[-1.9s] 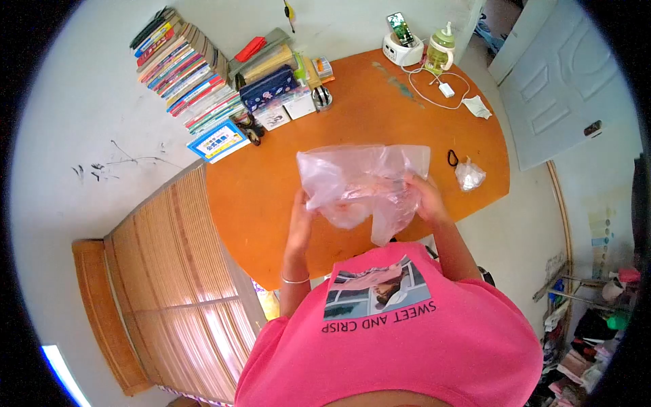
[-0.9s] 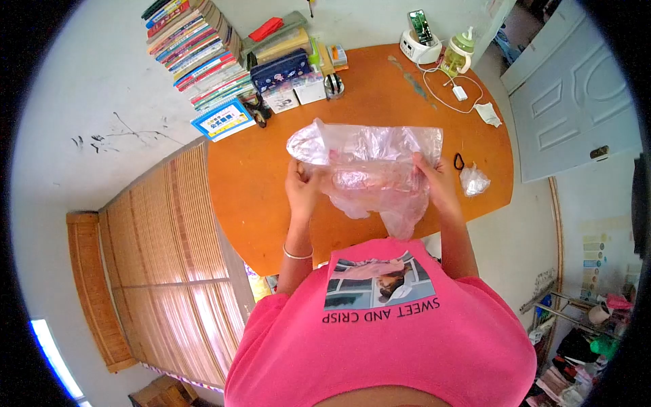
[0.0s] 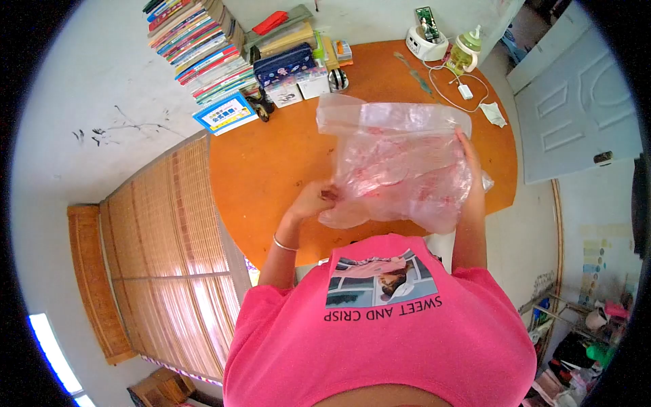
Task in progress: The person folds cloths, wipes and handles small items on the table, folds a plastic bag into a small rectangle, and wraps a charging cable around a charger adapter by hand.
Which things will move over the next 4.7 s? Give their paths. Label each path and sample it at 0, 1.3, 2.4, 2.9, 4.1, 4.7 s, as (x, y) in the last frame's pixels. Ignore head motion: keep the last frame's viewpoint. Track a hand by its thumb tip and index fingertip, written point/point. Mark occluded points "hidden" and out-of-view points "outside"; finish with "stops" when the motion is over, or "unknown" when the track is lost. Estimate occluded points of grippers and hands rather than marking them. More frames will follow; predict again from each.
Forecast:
translucent plastic bag with red print: (397, 165) (364, 165) (366, 193) (364, 198) (340, 197) (295, 199)
left hand: (332, 202)/(340, 190) (312, 176)/(307, 162) (342, 179)/(345, 182) (340, 186)/(339, 176) (281, 217)/(285, 200) (265, 249)/(266, 243)
right hand: (461, 127)/(448, 132) (440, 165)/(438, 155) (407, 171)/(406, 155) (397, 180)/(400, 173) (403, 150)/(404, 147) (325, 150)/(331, 140)

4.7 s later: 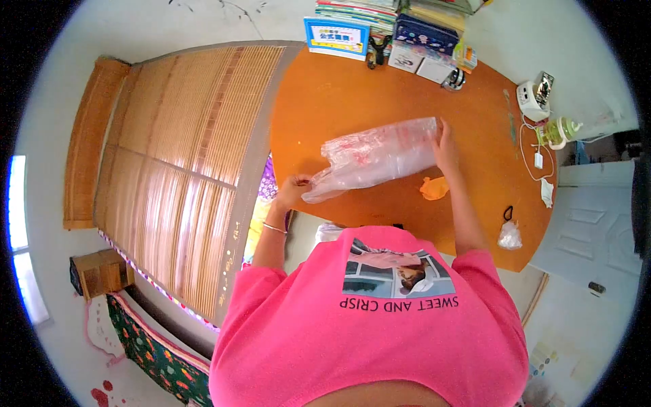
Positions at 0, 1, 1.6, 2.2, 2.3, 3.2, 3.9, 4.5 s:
translucent plastic bag with red print: (376, 157) (351, 143) (348, 142) (351, 173) (352, 174) (355, 182) (353, 172) (353, 169)
left hand: (313, 187)/(317, 182) (350, 194)/(345, 170) (348, 191)/(354, 178) (350, 210)/(360, 194) (352, 212)/(358, 194) (339, 175)/(328, 173) (358, 188)/(351, 164) (356, 184)/(352, 163)
right hand: (433, 132)/(439, 127) (361, 177)/(369, 167) (363, 183)/(361, 171) (366, 205)/(370, 204) (364, 194)/(368, 194) (360, 166)/(367, 165) (354, 188)/(354, 164) (355, 186)/(359, 161)

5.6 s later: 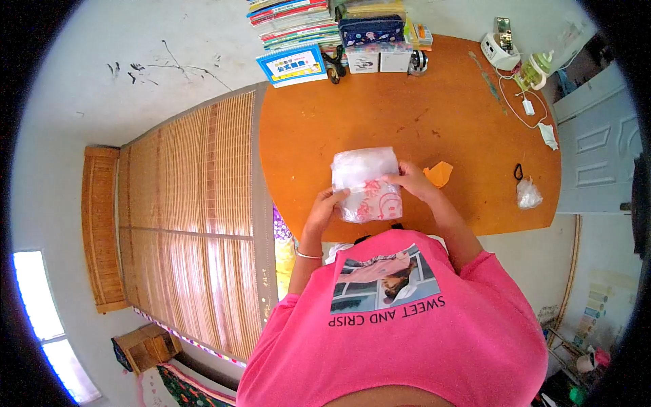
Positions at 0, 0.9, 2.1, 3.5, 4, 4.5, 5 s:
translucent plastic bag with red print: (366, 184) (348, 155) (372, 193) (416, 95) (422, 72) (411, 72) (417, 74)
round silver and black gadget: (418, 62) (418, 62) (418, 62) (418, 62) (442, 49) (416, 57) (415, 59)
left hand: (346, 191)/(350, 190) (343, 188)/(332, 180) (368, 198)/(362, 178) (411, 107)/(411, 109) (422, 81)/(420, 84) (416, 74)/(414, 77) (429, 88)/(423, 86)
right hand: (385, 180)/(382, 174) (408, 155)/(377, 154) (384, 172)/(375, 171) (429, 67)/(431, 50) (443, 49)/(447, 34) (416, 58)/(422, 45) (416, 63)/(425, 49)

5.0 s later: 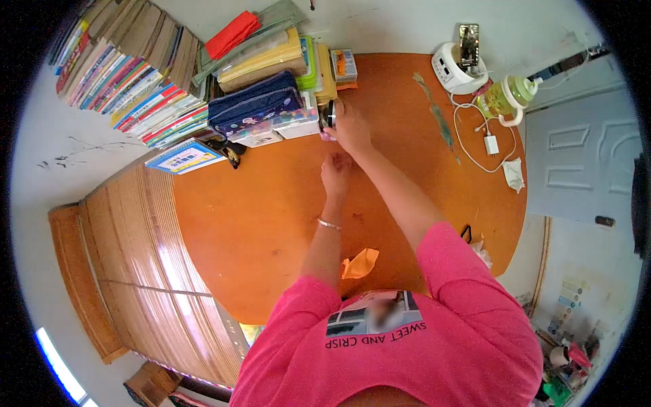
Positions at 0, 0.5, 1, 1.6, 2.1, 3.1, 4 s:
small orange cloth: (360, 264) (356, 269) (325, 301) (333, 327) (345, 319) (340, 278) outside
small white cloth: (514, 174) (514, 174) (514, 174) (514, 174) (514, 174) (508, 189) (315, 329)
left hand: (347, 158)/(340, 155) (337, 282)/(333, 269) (329, 306)/(325, 301) (325, 318)/(326, 312) (338, 299)/(336, 284) (326, 291)/(315, 285) (303, 334)/(305, 327)
right hand: (326, 130)/(339, 103) (361, 274)/(363, 253) (329, 305)/(330, 297) (349, 313)/(347, 309) (357, 297)/(352, 291) (518, 190)/(520, 184) (328, 337)/(331, 327)

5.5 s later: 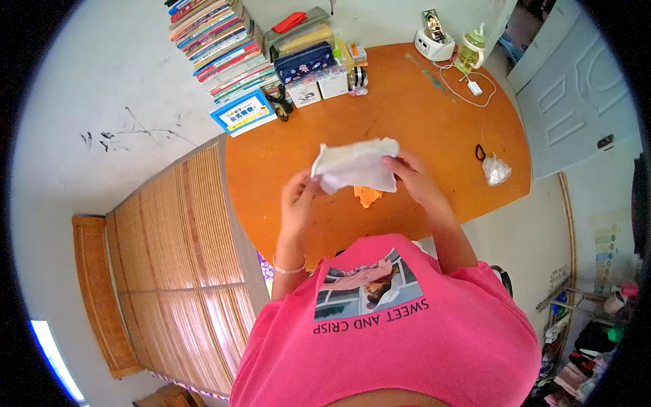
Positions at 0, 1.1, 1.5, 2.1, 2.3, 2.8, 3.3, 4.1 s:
small white cloth: (355, 167) (344, 189) (358, 213) (355, 188) (352, 189) (376, 121) (384, 67) (365, 38)
left hand: (315, 180)/(324, 173) (335, 194)/(336, 179) (324, 215)/(338, 203) (348, 195)/(348, 190) (351, 189)/(348, 182) (374, 140)/(368, 122) (371, 76)/(369, 73) (354, 33)/(350, 33)
right hand: (387, 161)/(378, 158) (375, 182)/(365, 176) (392, 186)/(380, 180) (384, 155)/(378, 148) (372, 177)/(370, 151) (386, 140)/(387, 118) (390, 78)/(391, 73) (366, 43)/(368, 43)

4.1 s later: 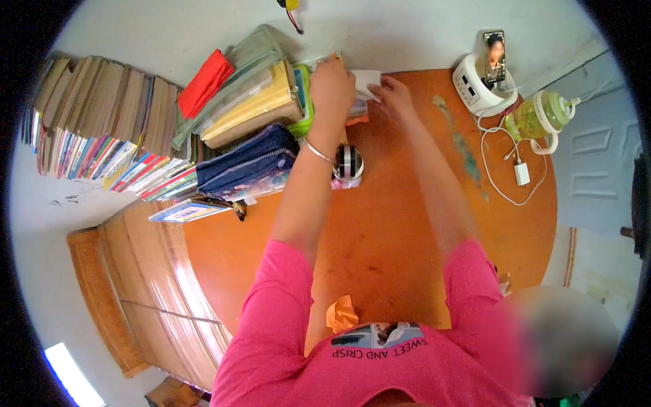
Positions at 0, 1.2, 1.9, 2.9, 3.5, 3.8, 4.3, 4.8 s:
small orange cloth: (342, 313) (338, 319) (326, 367) (329, 362) (334, 361) (334, 364) (331, 368) (323, 377)
left hand: (345, 72)/(338, 71) (324, 341)/(312, 325) (313, 376)/(315, 368) (305, 359)/(312, 356) (309, 360)/(315, 354) (306, 364)/(312, 357) (309, 368)/(306, 361) (303, 372)/(300, 370)
right hand: (369, 84)/(373, 78) (341, 327)/(345, 318) (331, 379)/(334, 363) (347, 372)/(340, 363) (348, 371)/(346, 363) (349, 375)/(350, 367) (346, 381)/(348, 374) (346, 396)/(351, 394)

